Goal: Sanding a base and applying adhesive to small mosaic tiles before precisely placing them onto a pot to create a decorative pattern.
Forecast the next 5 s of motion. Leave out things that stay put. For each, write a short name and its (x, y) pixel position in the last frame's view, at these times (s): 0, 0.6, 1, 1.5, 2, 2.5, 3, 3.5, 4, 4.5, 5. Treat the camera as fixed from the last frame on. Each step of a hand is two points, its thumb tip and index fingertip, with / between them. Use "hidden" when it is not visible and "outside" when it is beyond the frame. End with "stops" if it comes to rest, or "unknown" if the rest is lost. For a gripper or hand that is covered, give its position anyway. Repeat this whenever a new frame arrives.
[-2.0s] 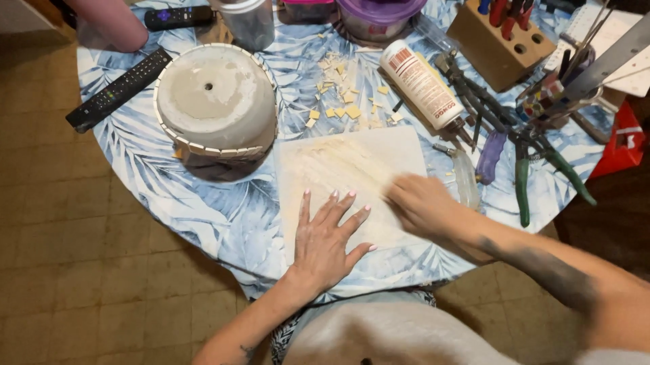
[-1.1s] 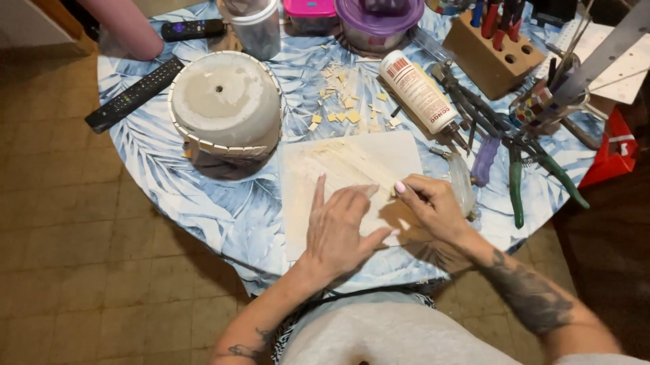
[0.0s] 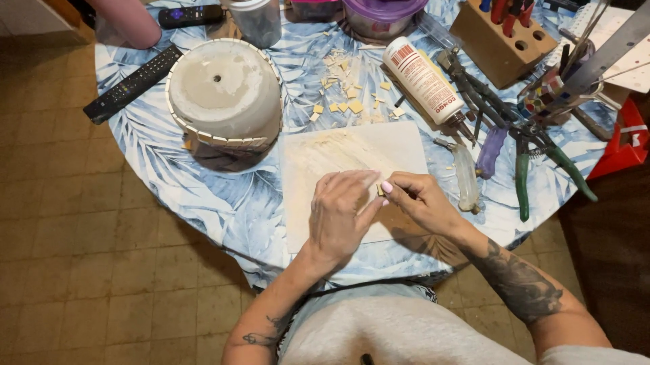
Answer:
small yellow mosaic tile: (380, 189) hidden hidden hidden hidden (403, 189) (392, 193) (395, 202) hidden hidden hidden
left hand: (383, 200)/(379, 177) (375, 228)/(373, 202) (373, 229)/(370, 201) (370, 230)/(368, 204) (370, 231)/(368, 204) (392, 223)/(377, 181) (395, 204)/(389, 188) (394, 210)/(391, 187) (378, 228)/(377, 203) stops
right hand: (381, 185)/(393, 206) (372, 181)/(379, 183) (405, 207)/(413, 209) (378, 191)/(386, 191) (338, 162)/(346, 162) (407, 187)/(418, 210) (396, 193)/(407, 219) (391, 193)/(400, 210) (379, 189)/(386, 189) (407, 210)/(414, 211) (377, 183)/(384, 183)

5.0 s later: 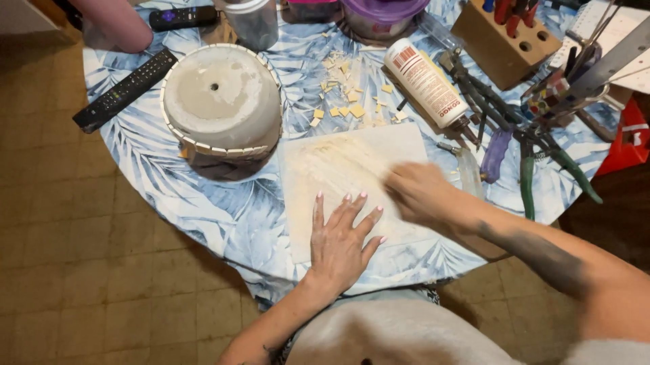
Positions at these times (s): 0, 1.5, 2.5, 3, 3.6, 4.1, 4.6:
small yellow mosaic tile: hidden (400, 205) (379, 185) (384, 188) (386, 184) (384, 185) (382, 186)
white glue bottle with brown nozzle: (427, 85) (427, 85) (436, 51) (521, 99) (529, 108) (524, 109) (517, 114)
left hand: (384, 236)/(380, 210) (405, 218)/(399, 204) (385, 196)/(378, 182) (389, 196)/(381, 183) (390, 191)/(384, 182) stops
right hand: (384, 190)/(391, 189) (411, 203)/(407, 201) (428, 89)/(441, 68) (461, 168)/(504, 97) (465, 168)/(527, 119) (449, 171)/(513, 106) (443, 173)/(500, 117)

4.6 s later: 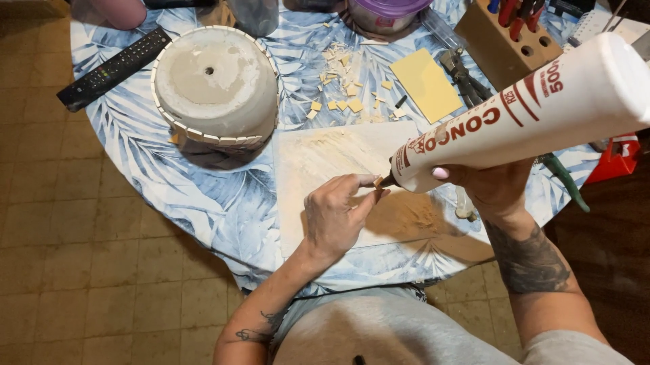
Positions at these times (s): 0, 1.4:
white glue bottle with brown nozzle: (518, 117) (415, 88)
left hand: (382, 188)/(377, 180) (373, 202)/(367, 190)
right hand: (440, 172)/(501, 119) (432, 109)/(442, 96)

